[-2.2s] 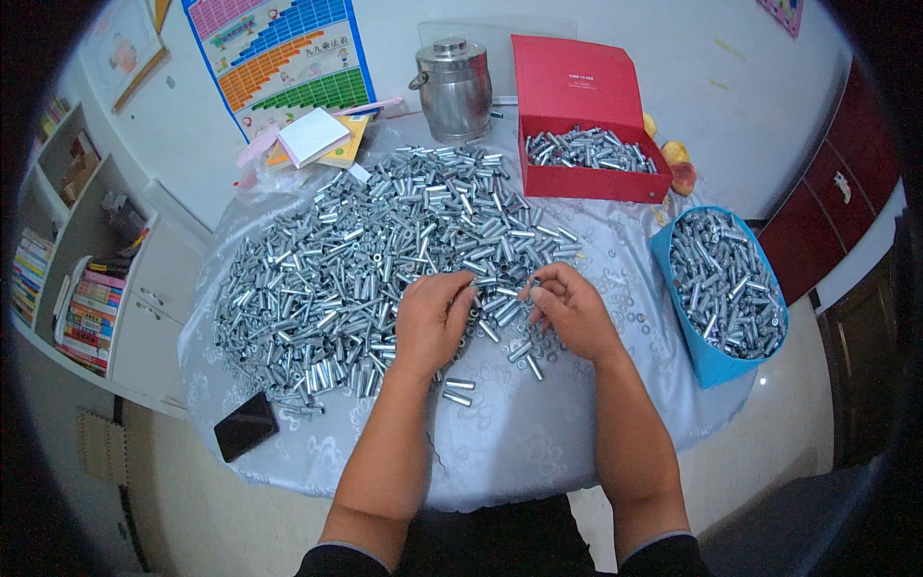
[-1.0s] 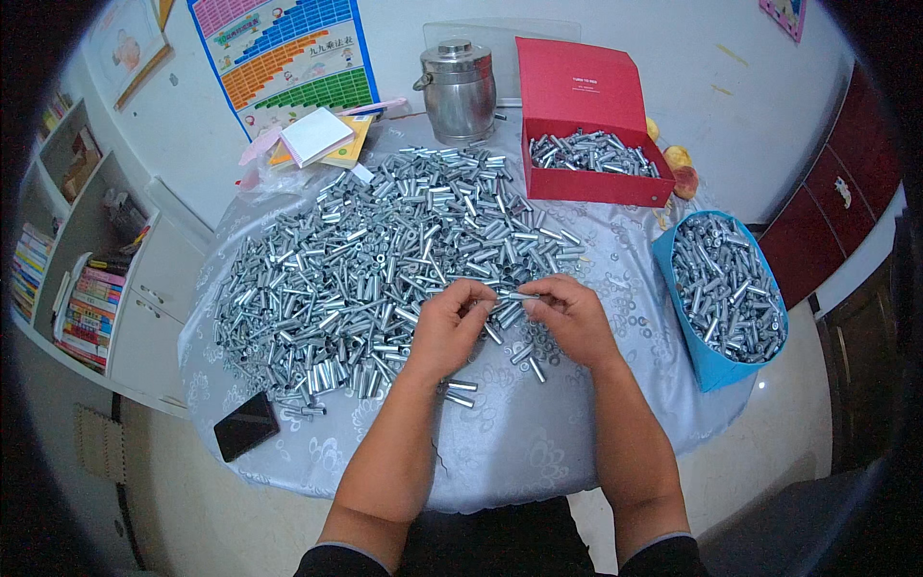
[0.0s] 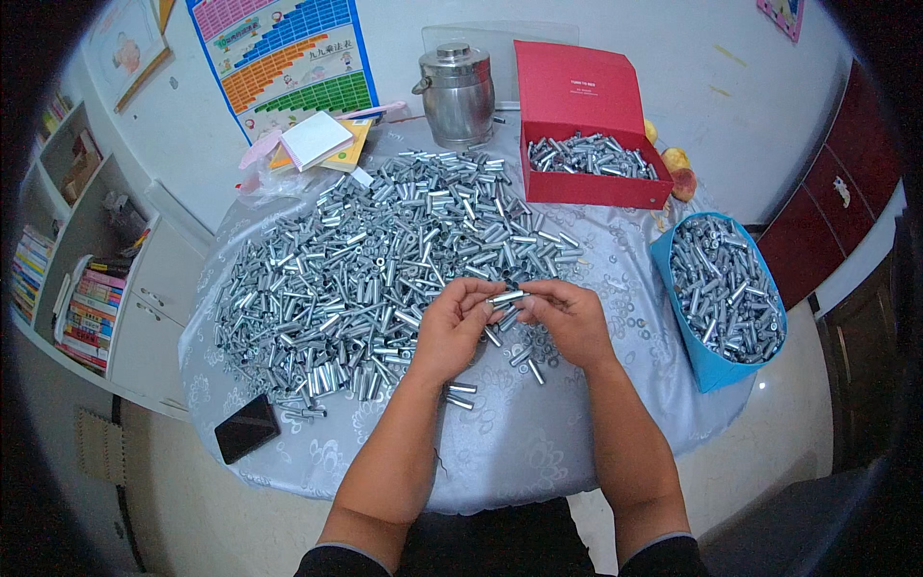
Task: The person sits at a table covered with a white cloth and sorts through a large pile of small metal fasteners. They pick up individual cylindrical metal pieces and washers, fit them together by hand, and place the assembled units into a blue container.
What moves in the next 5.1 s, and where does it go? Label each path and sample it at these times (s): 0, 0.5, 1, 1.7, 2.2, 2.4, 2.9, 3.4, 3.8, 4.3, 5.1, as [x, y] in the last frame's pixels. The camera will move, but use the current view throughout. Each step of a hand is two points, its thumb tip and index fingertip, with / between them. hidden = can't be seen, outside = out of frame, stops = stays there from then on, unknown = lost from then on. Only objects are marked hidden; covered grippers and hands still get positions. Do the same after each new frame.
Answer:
silver metal anchor sleeve: [506, 297] [507, 292] [507, 295] [504, 295] [479, 279] [479, 279] [480, 281] [491, 286] [494, 290] [503, 295] [485, 284]
small flat metal washer: hidden hidden hidden hidden hidden hidden [518, 354] [530, 300] [527, 296] [522, 292] hidden
left hand: [488, 303]/[495, 288] [487, 301]/[487, 286] [496, 312]/[498, 294] [494, 305]/[496, 292] [470, 289]/[470, 278] [471, 289]/[471, 279] [471, 289]/[471, 279] [480, 296]/[482, 286] [482, 297]/[485, 288] [488, 299]/[494, 295] [471, 287]/[477, 286]
right hand: [530, 303]/[523, 288] [534, 295]/[527, 288] [533, 296]/[525, 288] [531, 301]/[526, 289] [535, 326]/[534, 317] [524, 337]/[524, 329] [523, 358]/[525, 346] [536, 293]/[534, 291] [534, 293]/[531, 292] [535, 288]/[528, 289] [520, 316]/[520, 310]

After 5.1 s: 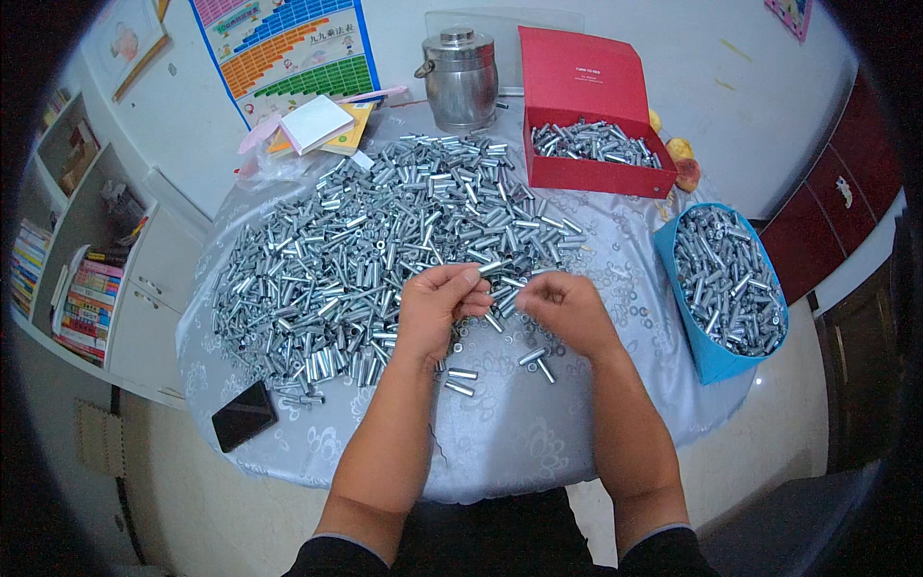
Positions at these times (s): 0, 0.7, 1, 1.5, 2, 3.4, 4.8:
silver metal anchor sleeve: [487, 268] [489, 267] [488, 266] [487, 266] [486, 267] [507, 282] [497, 275]
right hand: [523, 301]/[523, 296] [529, 340]/[527, 328] [525, 344]/[517, 331] [526, 346]/[519, 332] [529, 342]/[527, 333] [534, 276]/[527, 269] [543, 272]/[539, 271]

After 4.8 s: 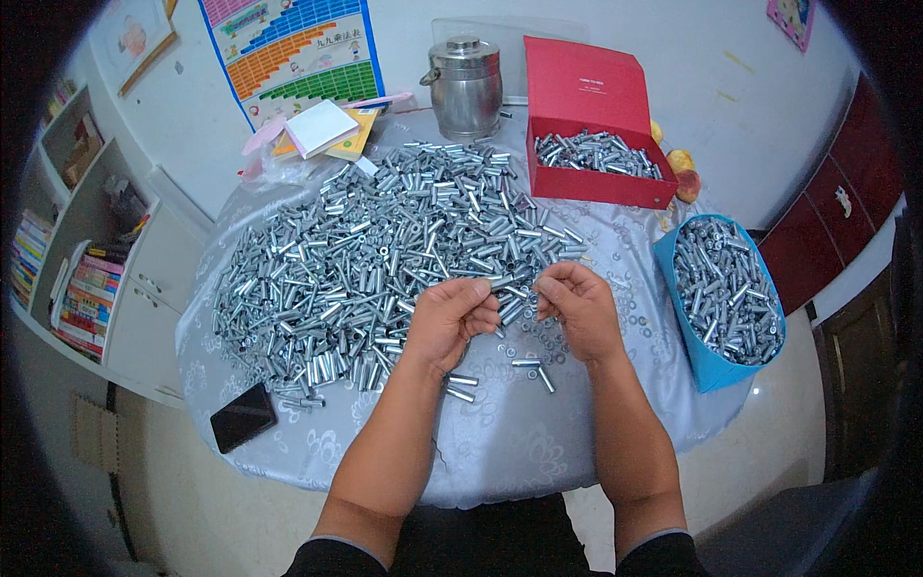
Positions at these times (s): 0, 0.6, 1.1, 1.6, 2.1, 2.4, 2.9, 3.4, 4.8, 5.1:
silver metal anchor sleeve: [499, 283] [507, 287] [508, 288] [509, 288] [498, 280] [498, 282] [512, 290] [515, 294] [547, 312] [560, 304]
small metal hex nut: hidden hidden hidden hidden [521, 330] [526, 306] [534, 287] [532, 294] [565, 313] [579, 304]
left hand: [480, 285]/[489, 291] [486, 288]/[496, 293] [487, 289]/[498, 295] [487, 289]/[498, 295] [477, 282]/[488, 291] [478, 284]/[488, 290] [490, 291]/[498, 294] [497, 296]/[503, 295] [535, 317]/[539, 303] [548, 308]/[550, 299]
right hand: [544, 280]/[541, 280] [536, 282]/[529, 279] [537, 282]/[535, 279] [529, 290]/[528, 280] [530, 333]/[536, 323] [530, 318]/[536, 309] [535, 297]/[537, 278] [537, 293]/[537, 296] [568, 306]/[562, 316] [581, 299]/[574, 310]

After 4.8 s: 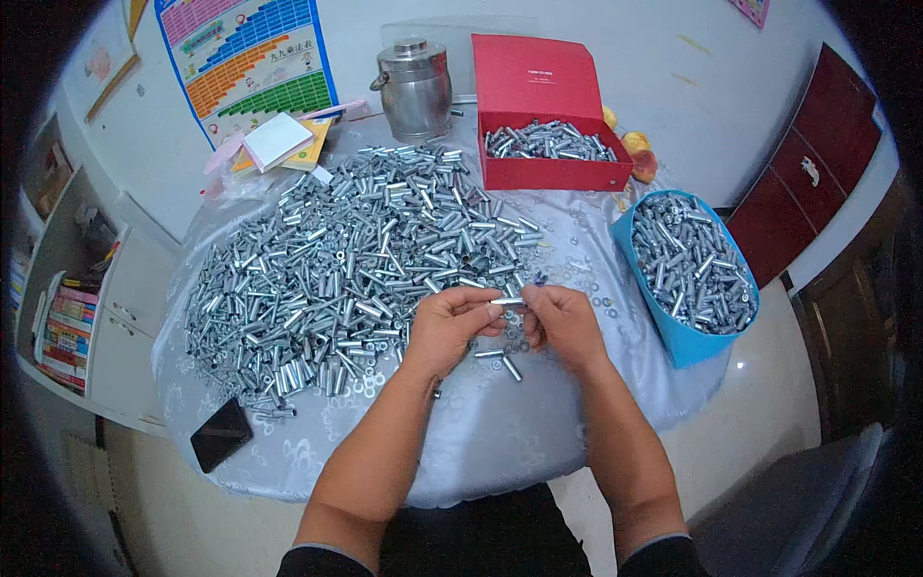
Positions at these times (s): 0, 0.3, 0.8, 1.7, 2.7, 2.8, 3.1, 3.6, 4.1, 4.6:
silver metal anchor sleeve: [506, 301] [518, 292] [519, 285] [515, 293] [514, 292] [512, 291] [513, 292] [516, 294] hidden hidden
small metal hex nut: [525, 300] [539, 291] [538, 285] [532, 291] [531, 287] [529, 289] [530, 290] [533, 292] hidden hidden
left hand: [494, 308]/[497, 293] [507, 297]/[508, 288] [507, 291]/[509, 281] [496, 297]/[502, 289] [496, 300]/[500, 290] [496, 300]/[500, 290] [496, 300]/[500, 291] [498, 302]/[501, 292] [453, 269]/[460, 264] [447, 299]/[447, 287]
right hand: [526, 293]/[522, 304] [540, 285]/[534, 297] [546, 275]/[539, 286] [538, 289]/[532, 288] [536, 286]/[529, 289] [537, 285]/[527, 288] [537, 282]/[528, 291] [537, 285]/[532, 291] [673, 254]/[652, 239] [514, 288]/[514, 275]

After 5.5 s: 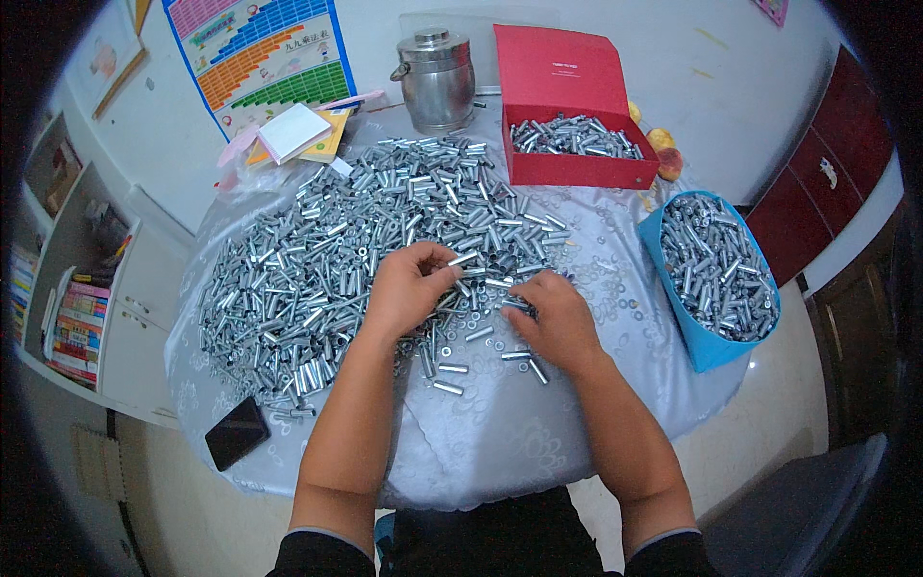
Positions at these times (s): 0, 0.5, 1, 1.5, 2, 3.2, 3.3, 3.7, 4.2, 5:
silver metal anchor sleeve: [463, 258] [455, 252] [480, 264] [484, 265] [488, 272] [455, 245] [456, 246] [462, 250] [488, 271] [504, 271]
silver threaded bolt: hidden [460, 311] [527, 287] [509, 268] [510, 272] [494, 269] [491, 272] [491, 274] hidden hidden
left hand: [454, 274]/[451, 263] [450, 266]/[446, 255] [472, 279]/[470, 263] [476, 277]/[475, 260] [483, 284]/[482, 270] [449, 246]/[455, 250] [453, 249]/[458, 252] [459, 253]/[466, 258] [493, 282]/[492, 283] [488, 274]/[493, 270]
right hand: [515, 312]/[516, 299] [465, 320]/[468, 307] [532, 265]/[524, 267] [523, 279]/[518, 269] [523, 282]/[518, 270] [517, 283]/[512, 271] [515, 285]/[510, 273] [503, 298]/[507, 287] [503, 303]/[519, 271] [524, 277]/[525, 274]

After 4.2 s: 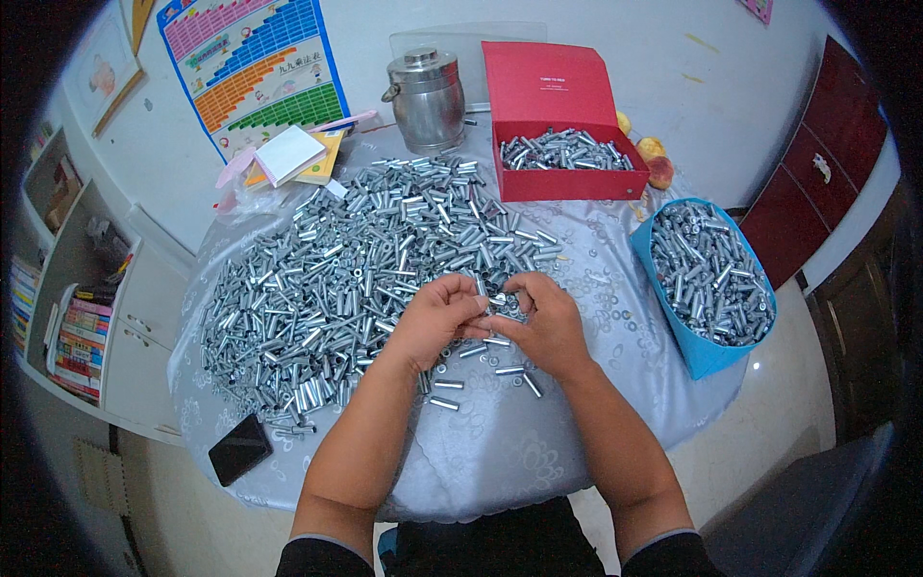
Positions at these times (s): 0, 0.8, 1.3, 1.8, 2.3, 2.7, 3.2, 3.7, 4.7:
silver metal anchor sleeve: [480, 288] [496, 288] [477, 275] [482, 282] [498, 294] [502, 295] [485, 281] [485, 277] [491, 284]
small flat metal washer: hidden hidden [532, 313] [530, 307] [530, 292] [521, 292] hidden hidden hidden
left hand: [485, 299]/[484, 300] [479, 292]/[485, 288] [462, 279]/[466, 276] [470, 285]/[473, 283] [480, 295]/[488, 296] [482, 296]/[490, 299] [463, 283]/[474, 287] [462, 281]/[473, 287] [469, 284]/[478, 292]
right hand: [496, 320]/[510, 288] [515, 294]/[517, 290] [538, 318]/[537, 312] [535, 312]/[534, 313] [537, 287]/[531, 294] [530, 289]/[522, 291] [515, 324]/[513, 321] [506, 329]/[513, 327] [535, 277]/[527, 282]

